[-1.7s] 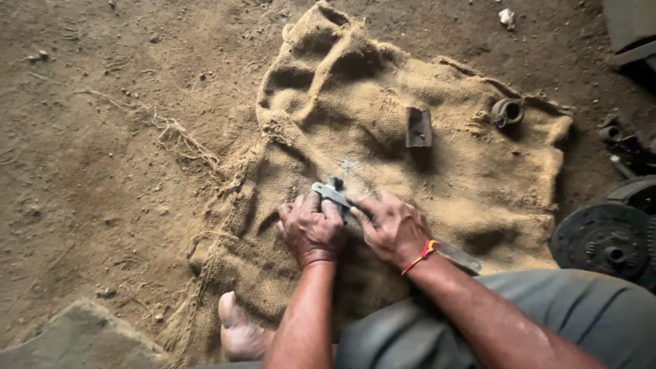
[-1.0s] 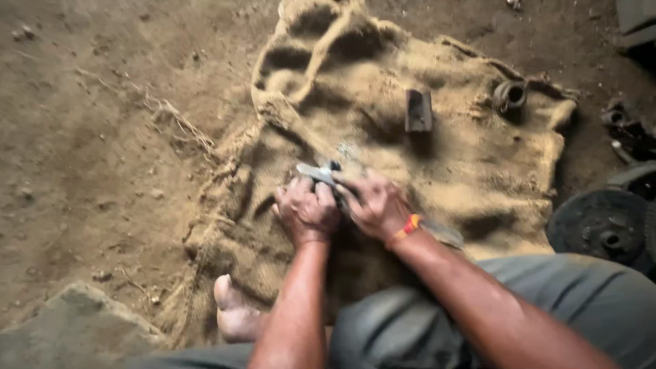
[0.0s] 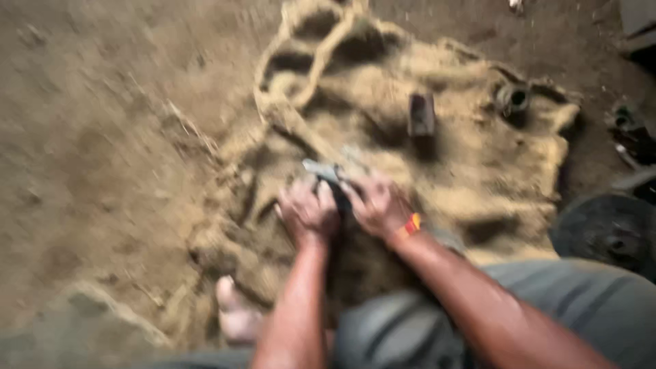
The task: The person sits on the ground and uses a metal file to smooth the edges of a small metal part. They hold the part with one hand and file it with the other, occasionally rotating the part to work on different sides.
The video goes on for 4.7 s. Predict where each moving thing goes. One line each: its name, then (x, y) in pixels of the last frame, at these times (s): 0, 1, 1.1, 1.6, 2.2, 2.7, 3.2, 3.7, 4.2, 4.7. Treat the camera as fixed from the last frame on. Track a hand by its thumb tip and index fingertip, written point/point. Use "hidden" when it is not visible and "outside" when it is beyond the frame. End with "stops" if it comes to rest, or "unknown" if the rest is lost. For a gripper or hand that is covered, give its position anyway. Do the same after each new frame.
flat metal file blade: (383, 205) (392, 206) (392, 212) (387, 196) (391, 197) (391, 208) (396, 223) (394, 210) (392, 200) (393, 207)
flanged metal cylinder part: (332, 190) (330, 197) (328, 199) (326, 190) (326, 189) (327, 201) (327, 203) (328, 199) stops
left hand: (325, 184)/(317, 179) (327, 216)/(313, 191) (326, 219)/(310, 192) (325, 211)/(308, 186) (327, 215)/(307, 190) (322, 222)/(307, 189) (328, 221)/(309, 195) (328, 215)/(305, 183) (324, 216)/(307, 186) (334, 213)/(312, 198)
right hand: (352, 194)/(341, 180) (348, 198)/(344, 183) (349, 205)/(344, 190) (346, 189)/(344, 177) (351, 196)/(345, 181) (348, 200)/(345, 186) (362, 223)/(350, 202) (357, 180)/(355, 167) (355, 192)/(351, 177) (354, 202)/(348, 185)

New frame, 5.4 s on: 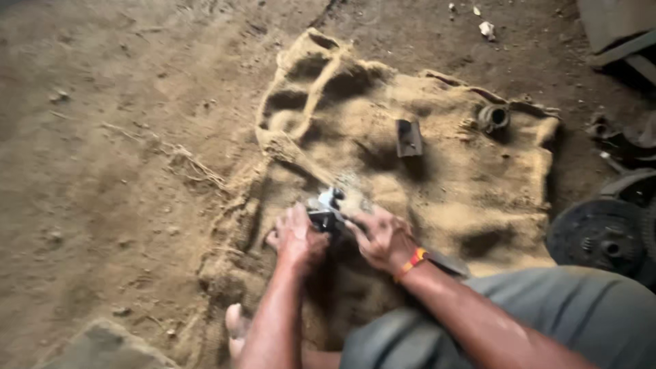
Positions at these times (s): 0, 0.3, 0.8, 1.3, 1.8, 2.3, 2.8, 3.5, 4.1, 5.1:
flat metal file blade: (390, 237) (386, 235) (385, 234) (387, 235) (383, 227) (387, 230) (384, 223) (382, 223) (376, 206) (400, 219)
left hand: (327, 237)/(299, 203) (322, 233)/(305, 210) (322, 232)/(305, 215) (321, 237)/(305, 212) (319, 235)/(306, 213) (325, 240)/(308, 214) (323, 235)/(305, 208) (320, 235)/(307, 215) (326, 237)/(310, 216) (325, 237)/(306, 209)
right hand: (353, 228)/(347, 213) (351, 222)/(346, 207) (349, 219)/(345, 206) (352, 223)/(346, 208) (349, 222)/(343, 211) (350, 212)/(351, 202) (349, 204)/(352, 196) (348, 208)/(346, 203) (342, 199)/(344, 195) (351, 217)/(346, 208)

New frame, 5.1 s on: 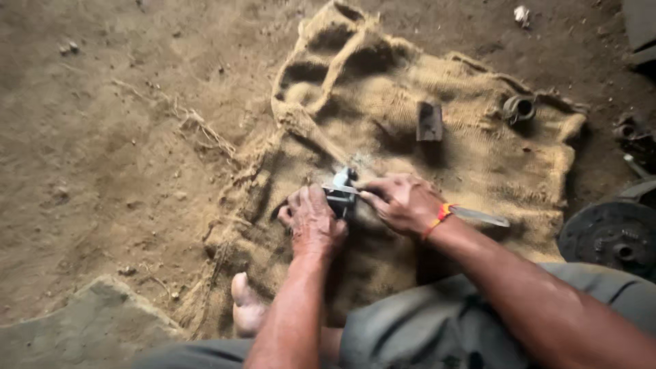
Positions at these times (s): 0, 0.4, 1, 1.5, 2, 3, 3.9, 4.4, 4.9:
flat metal file blade: (415, 204) (419, 190) (412, 170) (415, 199) (410, 210) (414, 214) (406, 209) (411, 212) (417, 206)
left hand: (336, 218)/(319, 188) (341, 217)/(320, 189) (349, 221)/(325, 189) (333, 212)/(317, 194) (332, 210)/(318, 201) (345, 210)/(334, 188) (340, 200)/(330, 186) (347, 205)/(329, 187) (342, 203)/(323, 179)
right hand: (366, 198)/(361, 189) (361, 190)/(358, 187) (362, 181)/(365, 182) (380, 186)/(376, 177) (363, 202)/(357, 194) (367, 194)/(366, 184) (367, 189)/(366, 179) (368, 195)/(366, 182) (373, 181)/(365, 175)

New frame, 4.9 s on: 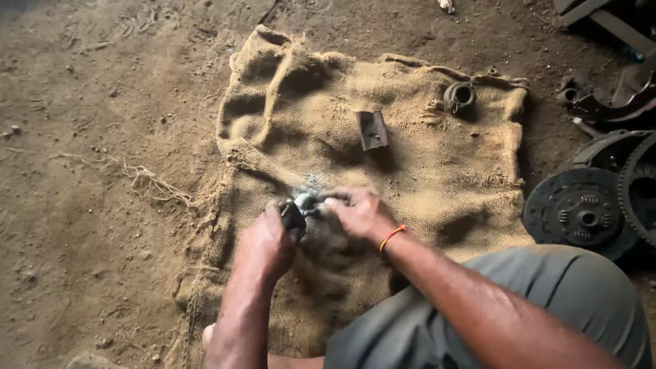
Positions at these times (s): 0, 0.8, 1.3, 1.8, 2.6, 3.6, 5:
flat metal file blade: (371, 216) (364, 221) (366, 219) (364, 214) (382, 208) stops
flanged metal cylinder part: (296, 211) (296, 210) (297, 210) (295, 206) (299, 213) (304, 228) (292, 224)
left hand: (296, 229)/(274, 208) (296, 229)/(270, 204) (293, 224)/(271, 202) (286, 220)/(271, 203) (298, 228)/(282, 222) (247, 187)/(263, 188) (266, 200)/(273, 213)
right hand: (323, 200)/(316, 195) (321, 209)/(318, 201) (322, 210)/(320, 202) (318, 199)/(319, 193) (346, 179)/(352, 153) (335, 210)/(310, 238) (301, 237)/(301, 228)

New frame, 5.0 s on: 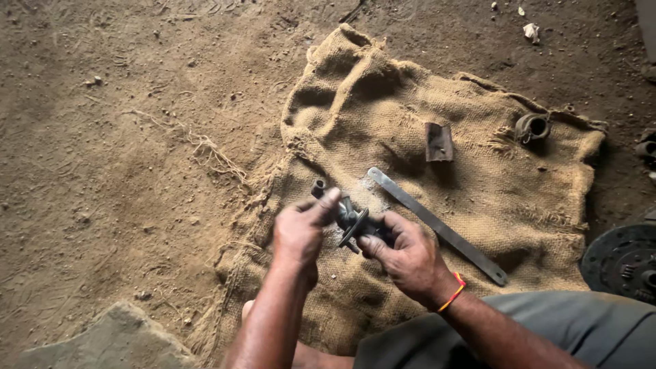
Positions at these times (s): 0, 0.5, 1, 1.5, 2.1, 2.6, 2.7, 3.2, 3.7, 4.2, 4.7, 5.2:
left hand: (335, 197)/(334, 211) (328, 189)/(330, 199) (328, 197)/(332, 218) (353, 207)/(346, 219) (325, 187)/(335, 189) (332, 196)/(341, 185) (331, 196)/(337, 185) (336, 189)/(332, 218) (313, 180)/(330, 186) (308, 177)/(315, 188) (303, 179)/(316, 184) (317, 184)/(317, 201)
right hand: (363, 240)/(362, 231) (368, 240)/(377, 219) (351, 252)/(361, 231) (357, 249)/(353, 239) (369, 228)/(357, 237) (361, 234)/(351, 240) (361, 237)/(351, 239) (360, 235)/(354, 249) (360, 234)/(351, 243) (358, 240)/(358, 239) (362, 230)/(353, 249) (354, 245)/(361, 228)

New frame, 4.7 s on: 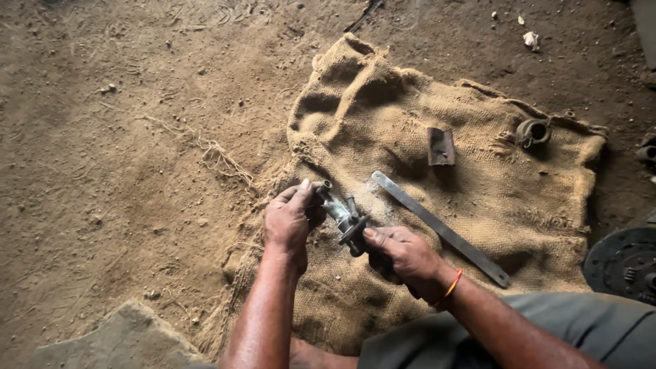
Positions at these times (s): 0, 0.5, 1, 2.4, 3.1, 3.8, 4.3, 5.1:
flanged metal cylinder part: (354, 229) (355, 232) (400, 196) (334, 275) (353, 230) (325, 218) (336, 232) (339, 230)
left hand: (307, 181)/(320, 185) (320, 186)/(321, 202) (328, 184)/(329, 189) (217, 147)/(216, 143) (296, 174)/(316, 175) (287, 182)/(304, 188) (319, 197)/(317, 202) (311, 192)/(321, 198)
right hand: (364, 230)/(355, 249) (356, 244)/(363, 228) (409, 216)/(409, 223) (347, 272)/(350, 259) (378, 232)/(362, 259) (358, 247)/(350, 239) (359, 252)/(358, 231) (366, 257)/(356, 231)

